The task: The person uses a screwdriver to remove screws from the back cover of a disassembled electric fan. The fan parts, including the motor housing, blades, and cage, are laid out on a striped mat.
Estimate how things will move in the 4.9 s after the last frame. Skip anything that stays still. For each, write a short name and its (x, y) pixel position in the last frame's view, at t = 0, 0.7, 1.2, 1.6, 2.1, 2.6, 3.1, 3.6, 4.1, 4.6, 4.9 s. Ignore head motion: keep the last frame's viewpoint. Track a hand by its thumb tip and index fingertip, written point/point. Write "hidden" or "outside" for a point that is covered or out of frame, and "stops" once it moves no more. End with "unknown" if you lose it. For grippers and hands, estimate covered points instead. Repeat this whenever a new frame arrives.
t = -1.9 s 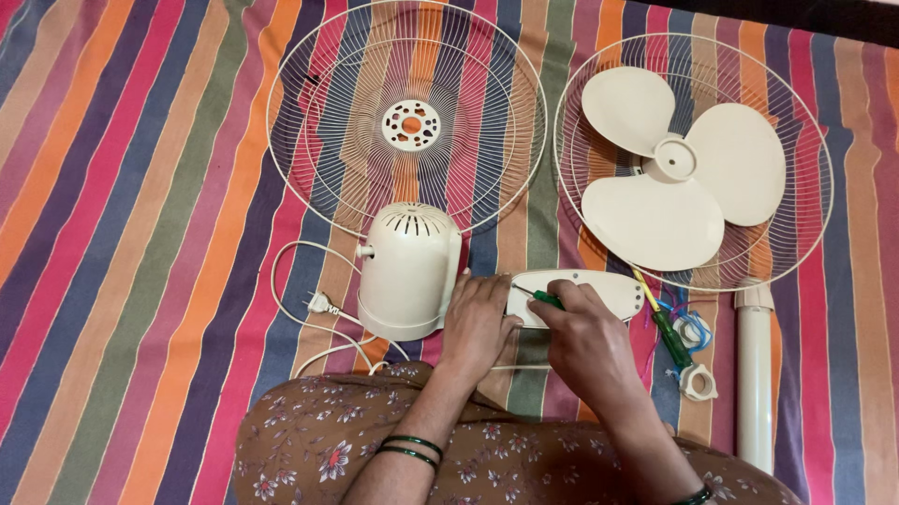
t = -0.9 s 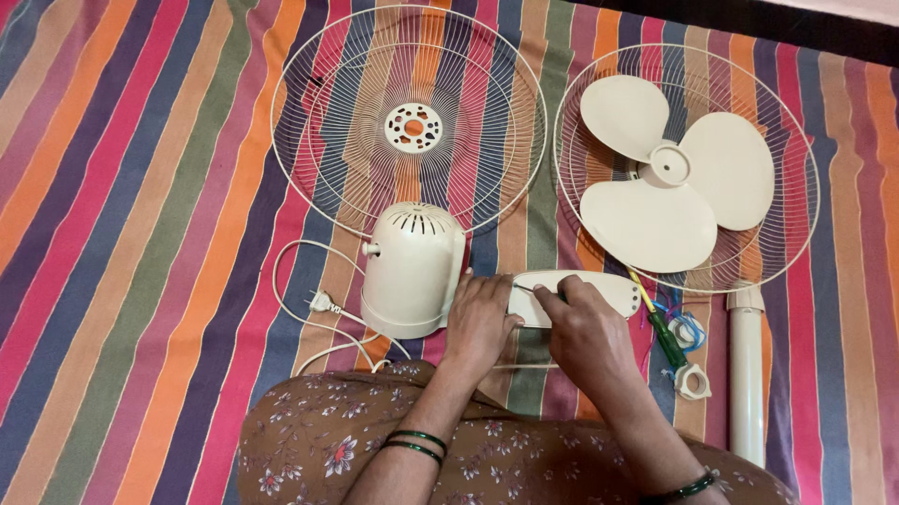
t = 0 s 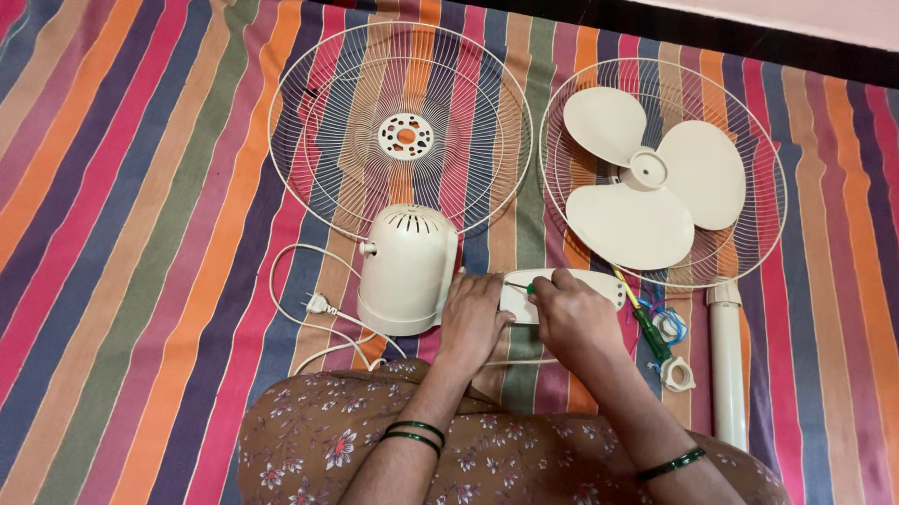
small green-handled screwdriver: (531, 289) (525, 287) (528, 290) (526, 285) (527, 287) (529, 288) (520, 285) (522, 287) (514, 284) (549, 285) (545, 290)
right hand: (536, 302)/(542, 296) (544, 314)/(522, 290) (533, 303)/(540, 297) (544, 312)/(526, 284) (539, 320)/(526, 287) (539, 305)/(532, 284) (531, 314)/(522, 301) (524, 295)/(526, 291) (524, 312)/(516, 292) (566, 293)/(576, 272) (563, 302)/(565, 286)

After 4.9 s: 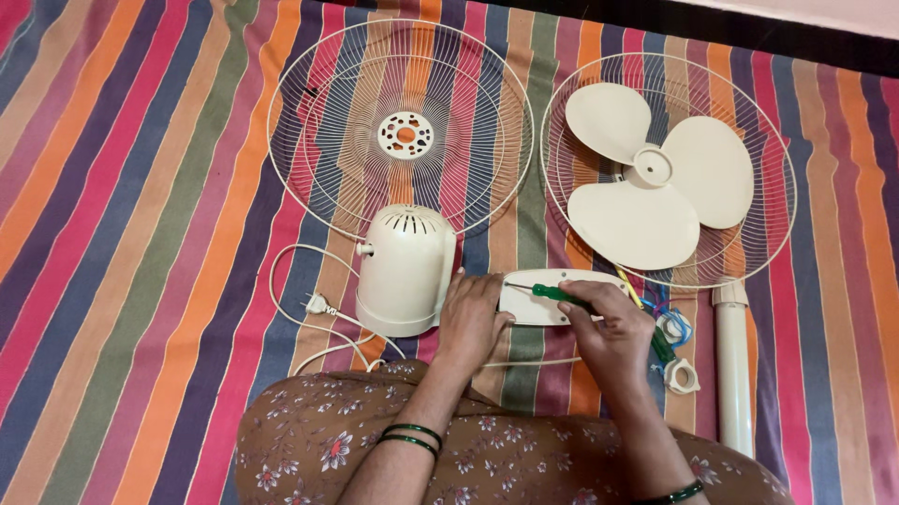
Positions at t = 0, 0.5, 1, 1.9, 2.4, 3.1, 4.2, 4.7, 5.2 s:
small green-handled screwdriver: (546, 292) (540, 291) (542, 286) (532, 289) (531, 288) (526, 286) (527, 285) (536, 288) (535, 286)
left hand: (512, 320)/(500, 275) (514, 319)/(500, 273) (514, 321)/(501, 275) (514, 322)/(500, 275) (514, 322)/(499, 276) (514, 321)/(501, 276) (516, 323)/(497, 272) (514, 290)/(514, 280) (510, 287)/(510, 286)
right hand: (566, 304)/(567, 288) (554, 303)/(550, 277) (560, 297)/(570, 272) (554, 305)/(539, 289) (549, 300)/(538, 282) (551, 304)/(529, 277) (554, 300)/(532, 277) (545, 300)/(544, 264) (540, 297)/(552, 272)

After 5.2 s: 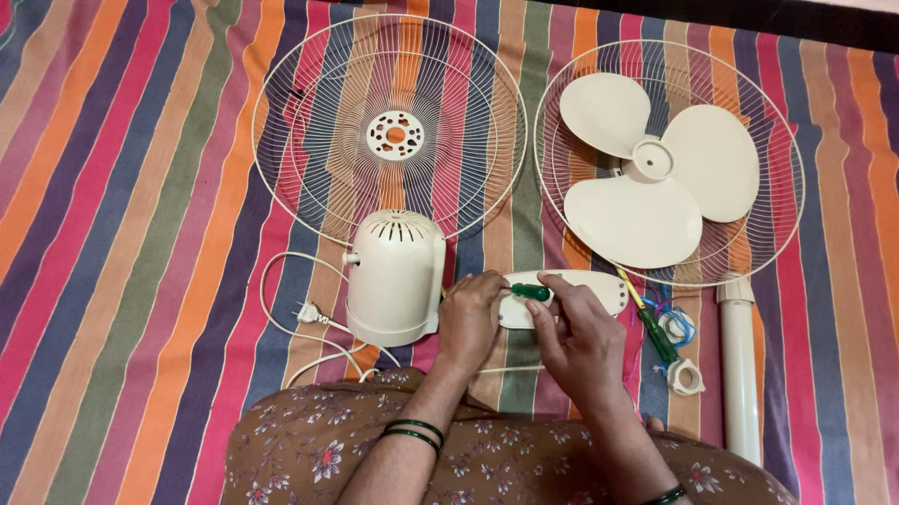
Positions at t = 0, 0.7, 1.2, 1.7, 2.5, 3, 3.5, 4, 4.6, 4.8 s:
small green-handled screwdriver: (527, 290) (530, 292) (526, 297) (528, 290) (526, 292) (539, 295) (554, 288) (560, 284) stops
right hand: (533, 301)/(544, 275) (550, 318)/(528, 294) (532, 310)/(536, 282) (545, 312)/(531, 287) (547, 314)/(534, 296) (559, 304)/(554, 297) (584, 295)/(584, 287) (593, 288)/(592, 282) stops

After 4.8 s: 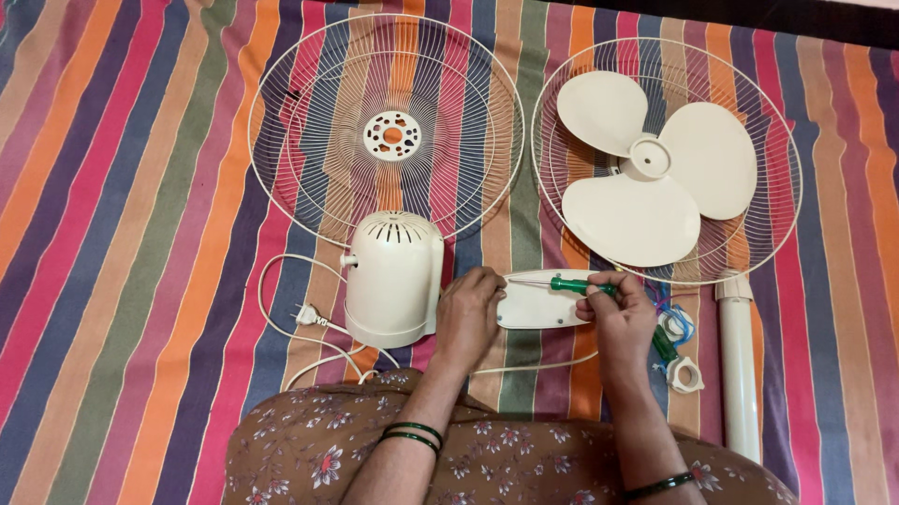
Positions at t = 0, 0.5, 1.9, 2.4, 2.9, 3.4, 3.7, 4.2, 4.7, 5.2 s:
small green-handled screwdriver: (560, 283) (565, 278) (713, 250) (719, 245) (710, 246) (689, 242) (611, 275) (549, 309) (536, 313) (532, 310)
left hand: (501, 293)/(500, 285) (511, 292)/(497, 285) (625, 329)/(618, 314) (620, 329)/(625, 315) (617, 334)/(620, 322) (613, 344)/(614, 331) (529, 346)/(533, 323) (503, 328)/(493, 272) (499, 324)/(493, 274) (514, 322)/(507, 284)
right hand: (593, 287)/(592, 279) (593, 286)/(592, 284) (763, 255)/(767, 256) (773, 251)/(774, 253) (763, 252)/(764, 253) (739, 250)/(734, 246) (660, 272)/(645, 266) (561, 315)/(564, 301) (543, 319)/(551, 305) (539, 317)/(545, 301)

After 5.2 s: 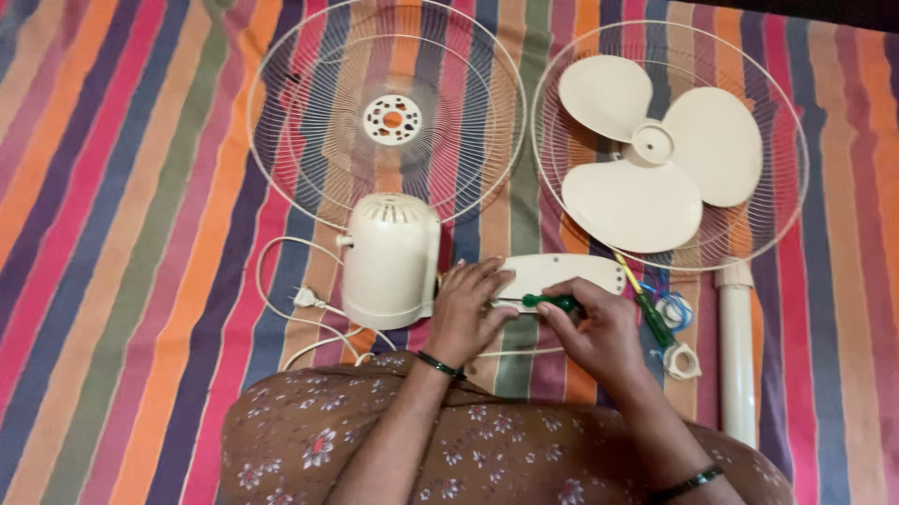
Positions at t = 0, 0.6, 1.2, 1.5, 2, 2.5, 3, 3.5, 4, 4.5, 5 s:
small green-handled screwdriver: (535, 300) (536, 298) (535, 297) (535, 295) (534, 286) (539, 306) (533, 307) (528, 309) (519, 311) stops
green screwdriver with yellow shaft: (646, 306) (646, 306) (648, 273) (655, 273) stops
blue wire bundle with white tape roll: (674, 311) (666, 302) (678, 296) (684, 292) (699, 284) stops
left hand: (517, 313)/(510, 274) (503, 297)/(508, 290) (502, 295)/(506, 292) (502, 295)/(506, 291) (504, 292)/(507, 288) (505, 321)/(498, 277) (499, 313)/(499, 274) stops
right hand: (542, 308)/(548, 292) (658, 300)/(647, 284) (667, 301)/(653, 287) (669, 300)/(658, 284) (550, 313)/(547, 277) (549, 310)/(549, 301) (541, 311)/(542, 302) (534, 318)/(535, 306) (519, 321)/(528, 311) (540, 332)/(521, 314) (522, 324)/(524, 313)

